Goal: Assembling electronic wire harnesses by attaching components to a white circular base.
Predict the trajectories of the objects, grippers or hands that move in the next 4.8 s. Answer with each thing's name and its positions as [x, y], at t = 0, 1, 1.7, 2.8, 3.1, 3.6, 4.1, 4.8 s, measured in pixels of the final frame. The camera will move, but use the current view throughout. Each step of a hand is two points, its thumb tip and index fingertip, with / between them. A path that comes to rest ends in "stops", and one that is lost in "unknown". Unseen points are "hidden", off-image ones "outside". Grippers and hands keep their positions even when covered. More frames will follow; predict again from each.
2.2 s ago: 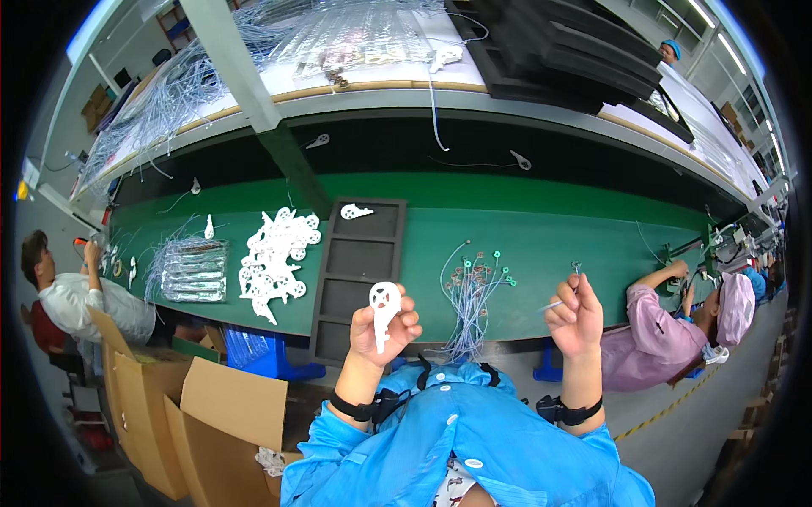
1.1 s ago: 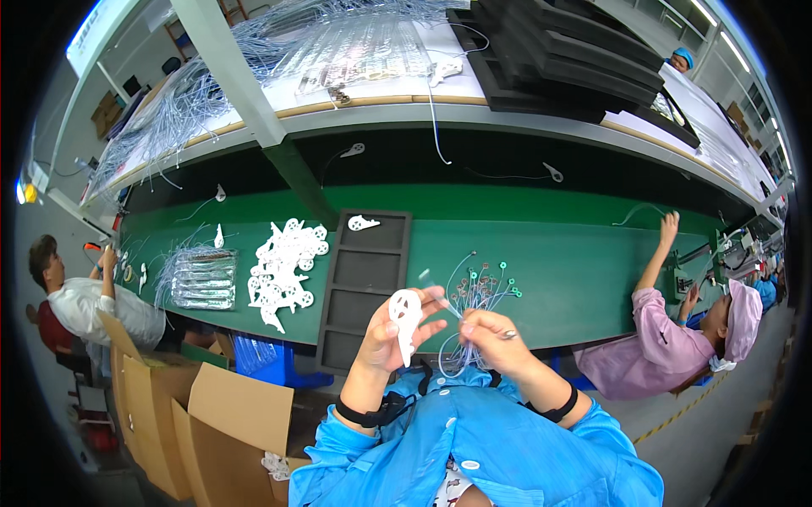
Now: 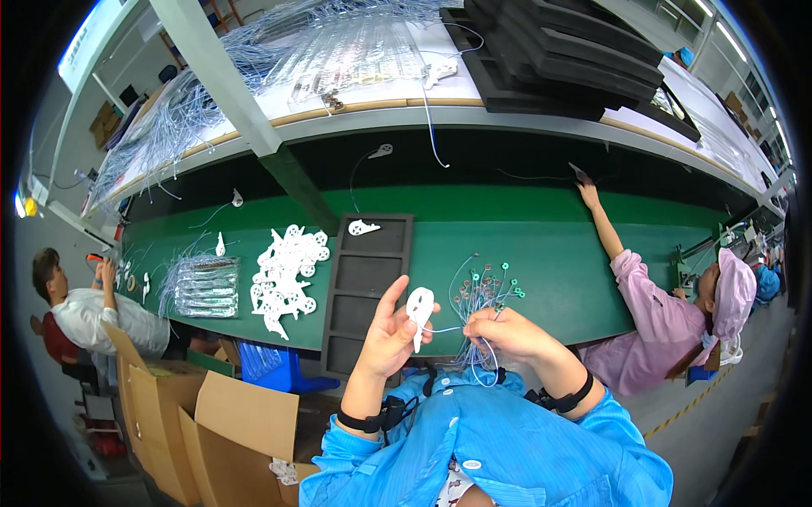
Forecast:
white plastic circular base: [420, 312] [375, 315] [395, 341] [415, 329] [425, 325] [426, 326] [426, 327] [434, 337]
blue wire with small round board: [480, 355] [440, 298] [422, 321] [433, 321] [436, 316] [432, 317] [429, 318] [437, 326]
left hand: [409, 323]/[406, 278] [371, 317]/[378, 298] [420, 336]/[414, 299] [417, 338]/[417, 302] [422, 333]/[427, 300] [422, 330]/[428, 302] [421, 331]/[431, 306] [422, 336]/[438, 312]
right hand: [468, 329]/[474, 342] [501, 273]/[483, 266] [440, 301]/[429, 289] [432, 328]/[435, 311] [439, 327]/[439, 312] [437, 329]/[433, 313] [437, 331]/[432, 314] [453, 335]/[441, 320]

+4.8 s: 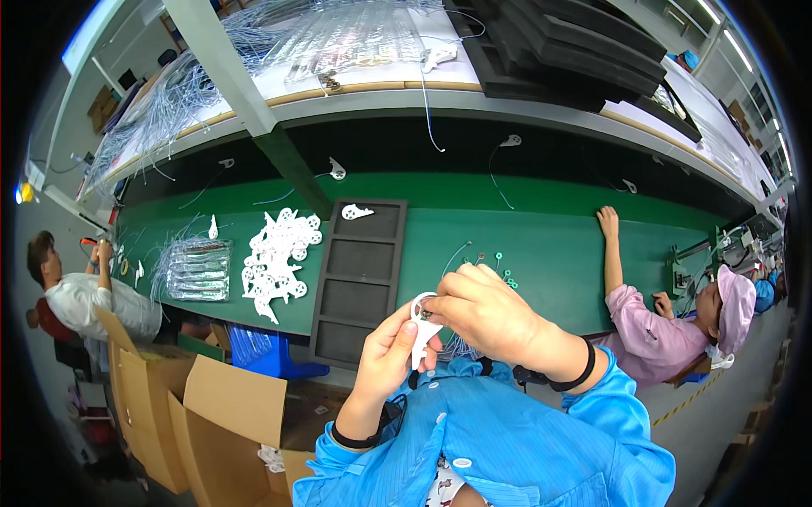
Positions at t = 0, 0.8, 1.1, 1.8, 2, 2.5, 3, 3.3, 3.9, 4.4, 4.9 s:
white plastic circular base: [422, 322] [416, 324] [417, 330] [427, 324] [430, 320] [437, 304] [489, 130] [553, 171] [565, 186] stops
blue wire with small round board: [426, 312] [415, 314] [417, 321] [429, 315] [435, 308] [442, 249] [446, 217] [508, 171] [528, 164] stops
white plastic circular base: [355, 212] [355, 212] [355, 212] [355, 212] [355, 212] [355, 212] [355, 212] [355, 212] [355, 212] [351, 216] [378, 322]
left hand: [410, 321]/[428, 298] [410, 319]/[427, 299] [409, 327]/[425, 306] [415, 321]/[431, 301] [418, 317]/[433, 298] [420, 306]/[436, 289] [372, 280]/[377, 263] [351, 314]/[360, 309] [355, 215]/[339, 221] [358, 228]/[345, 224] [385, 335]/[372, 323]
right hand: [443, 322]/[430, 306] [442, 321]/[430, 306] [437, 331]/[427, 311] [445, 324]/[435, 313] [446, 320]/[435, 310] [443, 306]/[438, 297] [486, 182]/[485, 175] [551, 185]/[553, 189] [501, 303]/[502, 313] [457, 311]/[460, 312] [462, 283]/[460, 282]

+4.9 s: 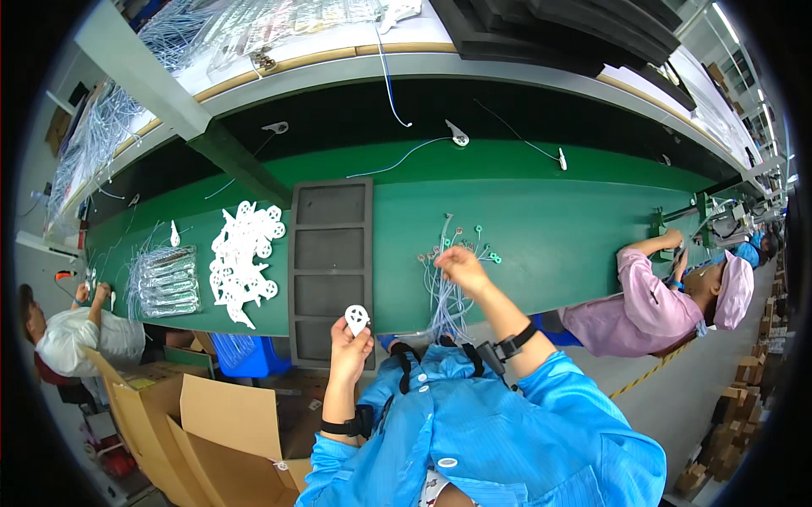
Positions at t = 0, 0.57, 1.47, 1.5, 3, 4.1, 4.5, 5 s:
white plastic circular base: [357, 319] [410, 311] [433, 305] [433, 304] [391, 305] [408, 301] [435, 311] [386, 312]
blue wire with small round board: [438, 285] [449, 284] [449, 305] [450, 305] [488, 276] [475, 297] [460, 296] [436, 281]
left hand: [366, 329]/[351, 316] [419, 319]/[410, 307] [436, 310]/[426, 300] [436, 310]/[426, 300] [403, 308]/[403, 305] [422, 305]/[408, 288] [440, 317]/[439, 297] [382, 312]/[390, 316]
right hand: [441, 262]/[440, 261] [462, 254]/[462, 257] [455, 284]/[455, 289] [454, 284]/[455, 290] [541, 254]/[534, 258] [550, 277]/[535, 281] [448, 310]/[443, 298] [507, 256]/[501, 236]

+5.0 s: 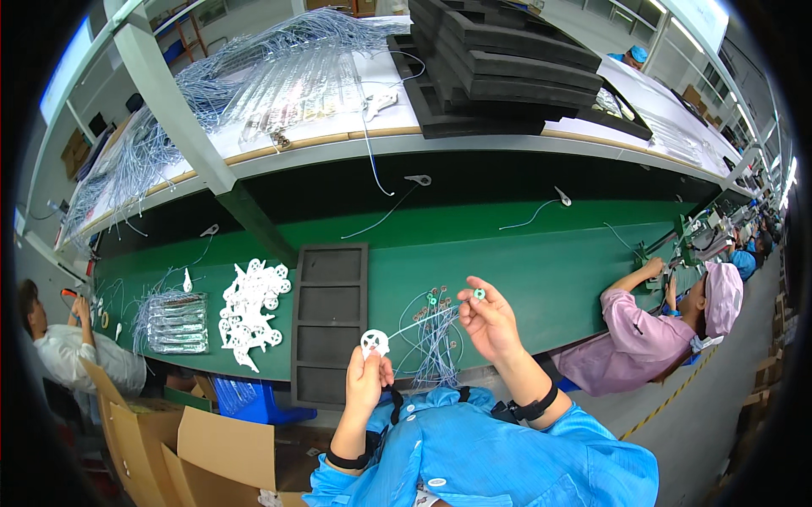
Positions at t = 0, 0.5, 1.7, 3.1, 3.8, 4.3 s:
white plastic circular base: [374, 343] [390, 338] [381, 366] [382, 348] [365, 356] [366, 365]
blue wire with small round board: [419, 322] [395, 340] [386, 356] [383, 341] [373, 347] [373, 354]
left hand: [373, 350]/[380, 355] [395, 349]/[394, 323] [375, 352]/[402, 336] [375, 342]/[397, 329] [364, 344]/[394, 334] [364, 349]/[392, 332]
right hand: [478, 297]/[472, 280] [420, 345]/[424, 323] [413, 355]/[402, 343] [406, 352]/[399, 338] [398, 353]/[391, 334] [402, 352]/[392, 339]

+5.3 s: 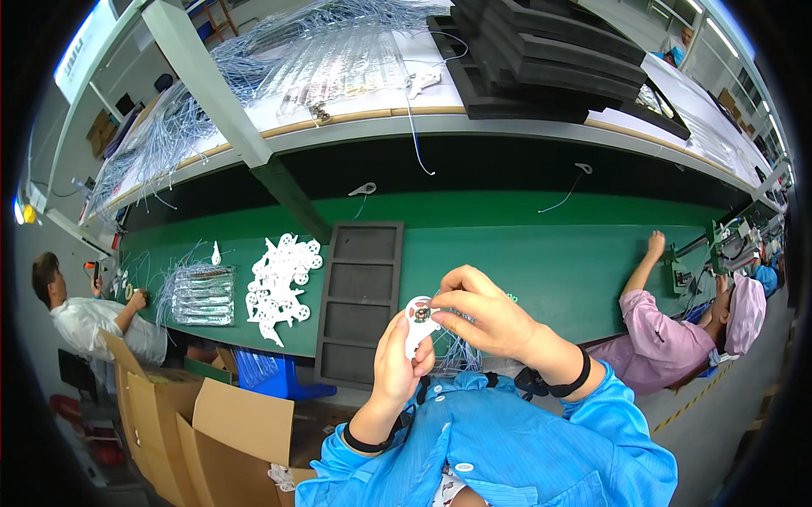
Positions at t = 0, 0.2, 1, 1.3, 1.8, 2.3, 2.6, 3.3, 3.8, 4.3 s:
white plastic circular base: [420, 319] [426, 319] [437, 302] [469, 197] [541, 189] [554, 183] stops
blue wire with small round board: [421, 313] [426, 313] [429, 279] [429, 270] [489, 208] [507, 200] stops
black foam compartment tray: [360, 302] [360, 302] [360, 302] [360, 302] [360, 302] [355, 310] [355, 324] [516, 262] [574, 15] hidden
left hand: [398, 315]/[429, 309] [406, 315]/[433, 306] [396, 325]/[418, 331] [387, 332]/[403, 336] [368, 378]/[369, 375] [357, 390]/[358, 390] [338, 421]/[335, 412] [268, 309]/[293, 281] [323, 345]/[330, 344] [350, 369]/[354, 376]
right hand: [443, 319]/[436, 304] [438, 323]/[433, 308] [418, 330]/[412, 322] [459, 221]/[458, 210] [542, 192]/[548, 193] [471, 306]/[473, 319] [446, 321]/[437, 317] [720, 282]/[698, 246] [712, 106]/[684, 98] [593, 321]/[588, 321]

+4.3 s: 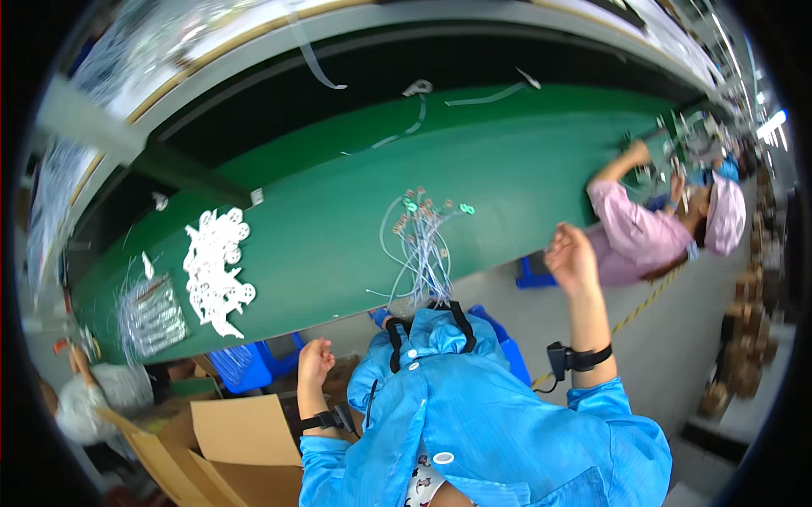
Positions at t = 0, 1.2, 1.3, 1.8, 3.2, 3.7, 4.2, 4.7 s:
thin loose wire: hidden hidden hidden [410, 286] [408, 344] hidden hidden hidden
left hand: [318, 337]/[325, 342] [412, 399]/[414, 400] [426, 402]/[425, 404] [426, 401]/[421, 404] [411, 415]/[359, 406] [286, 469]/[238, 466] [292, 463]/[256, 465] [317, 433]/[291, 443]
right hand: [568, 226]/[563, 227] [472, 320]/[472, 321] [470, 323]/[470, 324] [443, 311]/[442, 311] [419, 346]/[418, 345] [477, 365]/[473, 368] [475, 357]/[476, 362] [483, 361]/[480, 360]

